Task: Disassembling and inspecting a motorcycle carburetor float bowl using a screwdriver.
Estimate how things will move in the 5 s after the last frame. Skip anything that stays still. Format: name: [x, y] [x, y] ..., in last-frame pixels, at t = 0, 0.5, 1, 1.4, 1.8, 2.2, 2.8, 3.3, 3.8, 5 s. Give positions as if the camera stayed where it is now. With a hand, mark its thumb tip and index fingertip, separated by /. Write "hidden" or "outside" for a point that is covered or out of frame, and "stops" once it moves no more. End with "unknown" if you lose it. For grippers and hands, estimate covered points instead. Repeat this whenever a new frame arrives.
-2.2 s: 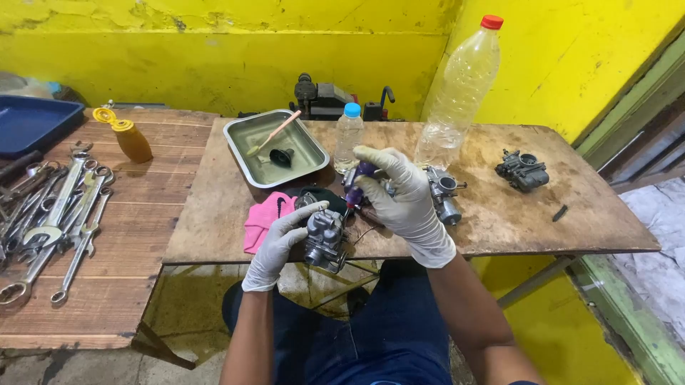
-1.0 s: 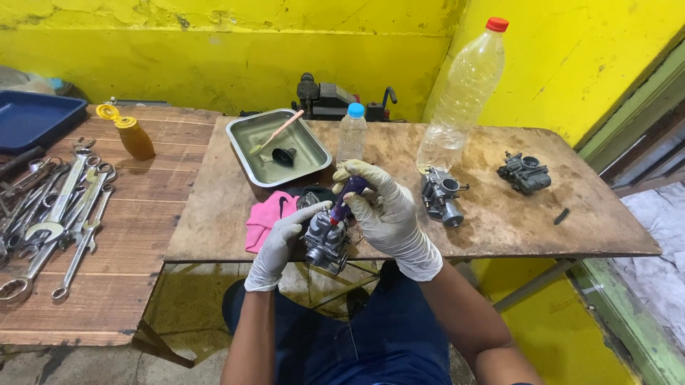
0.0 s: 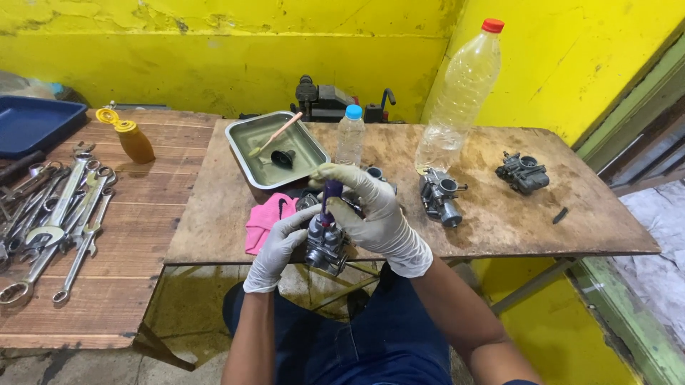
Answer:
right hand: [322, 194]/[320, 165] [322, 202]/[317, 170] [320, 196]/[318, 165] [322, 202]/[326, 168] [317, 200]/[316, 166] [315, 205]/[316, 171] [319, 202]/[318, 177] [327, 206]/[318, 177] [310, 209]/[309, 170] [316, 195]/[301, 172]

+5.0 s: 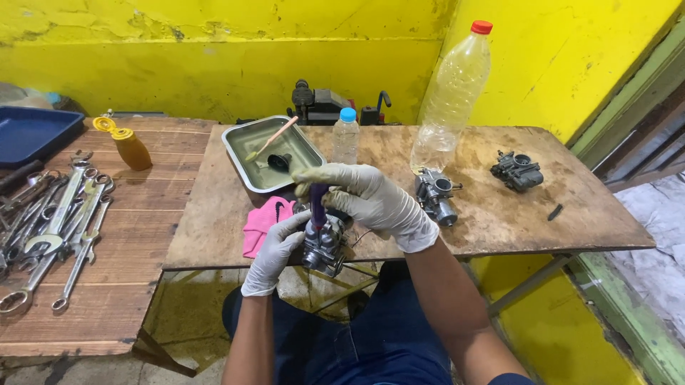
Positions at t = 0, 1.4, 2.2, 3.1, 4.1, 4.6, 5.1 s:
purple and red screwdriver: [318, 210] [322, 209] [337, 209] [326, 225] [323, 205] [337, 192] [310, 199]
left hand: [308, 234]/[317, 211] [307, 233]/[316, 213] [297, 219]/[310, 194] [328, 269]/[322, 205] [332, 258]/[312, 196] [329, 257]/[314, 200] [331, 257]/[314, 205]
right hand: [310, 198]/[294, 175] [311, 197]/[306, 174] [326, 214]/[322, 198] [323, 245]/[302, 223] [313, 217]/[303, 202] [326, 155]/[334, 146] [300, 168]/[308, 162]

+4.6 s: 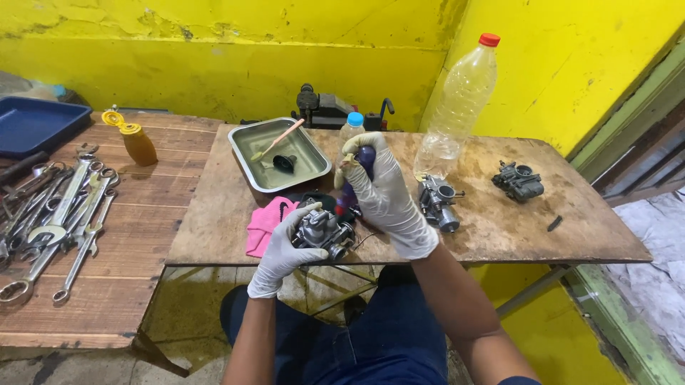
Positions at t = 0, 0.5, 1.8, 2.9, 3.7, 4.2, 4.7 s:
purple and red screwdriver: [347, 194] [319, 199] [310, 197] [300, 203] stops
right hand: [338, 156]/[346, 148] [311, 169]/[319, 163] [298, 186]/[292, 162] [288, 193]/[282, 159] [276, 204]/[274, 159] [285, 198]/[284, 162] [287, 203]/[283, 168]

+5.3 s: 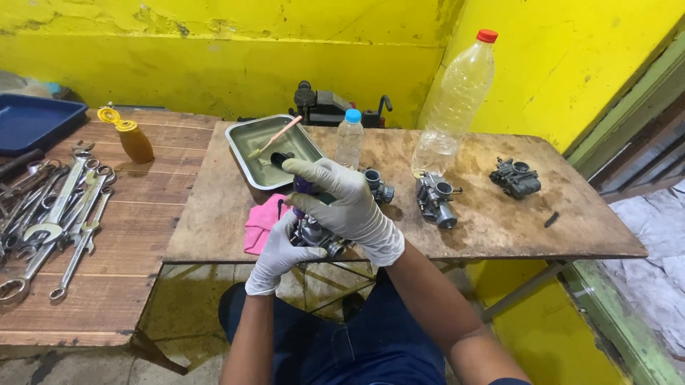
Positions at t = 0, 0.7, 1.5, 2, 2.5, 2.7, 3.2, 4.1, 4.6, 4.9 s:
purple and red screwdriver: [300, 197] [299, 197] [304, 197] [300, 197] [347, 183] [370, 191] [368, 206] [330, 204] [313, 206] [307, 204]
left hand: [334, 254]/[319, 202] [334, 254]/[320, 209] [334, 252]/[319, 202] [336, 255]/[321, 208] [333, 258]/[323, 203] [332, 255]/[323, 204] [335, 262]/[327, 205] [336, 260]/[325, 205] [335, 257]/[325, 212] [335, 255]/[326, 220]
right hand: [282, 194]/[280, 161] [285, 196]/[279, 162] [290, 195]/[286, 155] [278, 196]/[279, 158] [350, 162]/[360, 129] [362, 172]/[364, 138] [373, 185]/[381, 159] [332, 192]/[342, 166] [305, 197]/[312, 175] [294, 196]/[298, 172]

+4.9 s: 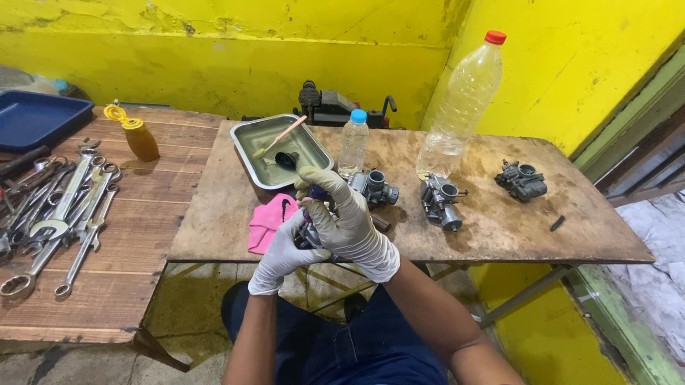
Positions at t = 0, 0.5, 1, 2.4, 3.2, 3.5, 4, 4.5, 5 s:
silver metal carburetor: [312, 236] [319, 237] [309, 240] [330, 238] [329, 236] [331, 237] [334, 237] [351, 239] [369, 244]
purple and red screwdriver: [311, 204] [302, 197] [297, 194] [370, 219] [369, 249] [368, 247] [367, 248] [390, 256] [396, 278]
left hand: [338, 256]/[329, 220] [335, 251]/[324, 220] [335, 254]/[324, 227] [339, 276]/[313, 189] [346, 267]/[326, 205] [348, 268]/[329, 206] [350, 270]/[333, 208] [358, 265]/[357, 209] [369, 265]/[375, 216]
right hand: [299, 196]/[303, 172] [293, 187]/[287, 158] [282, 195]/[283, 170] [380, 217]/[394, 202] [397, 255]/[407, 237] [391, 252]/[402, 237] [390, 254]/[400, 238] [411, 264]/[431, 250] [404, 288]/[398, 261]

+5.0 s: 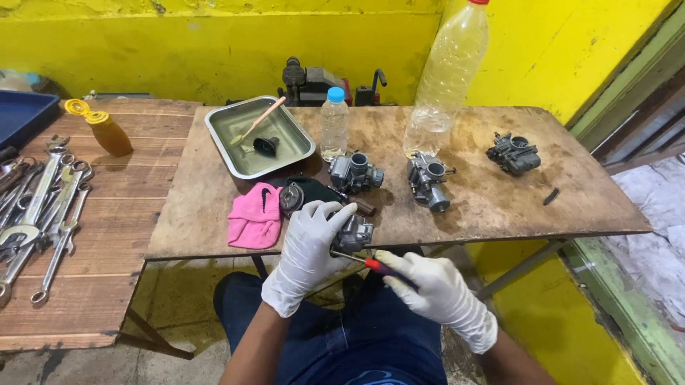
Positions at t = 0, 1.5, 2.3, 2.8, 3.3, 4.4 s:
silver metal carburetor: [350, 233] [353, 235] [362, 234] [364, 238] [350, 236] [345, 225]
purple and red screwdriver: [379, 267] [398, 252] [408, 257] [408, 264] [420, 258] [359, 208]
left hand: [353, 254]/[354, 204] [348, 261]/[357, 207] [347, 252]/[367, 206] [350, 254]/[368, 211] [367, 255]/[337, 200] [354, 247]/[337, 205]
right hand: [387, 277]/[380, 250] [414, 264]/[428, 257] [422, 266]/[412, 246] [417, 275]/[409, 252] [417, 275]/[416, 254] [347, 230]/[345, 207]

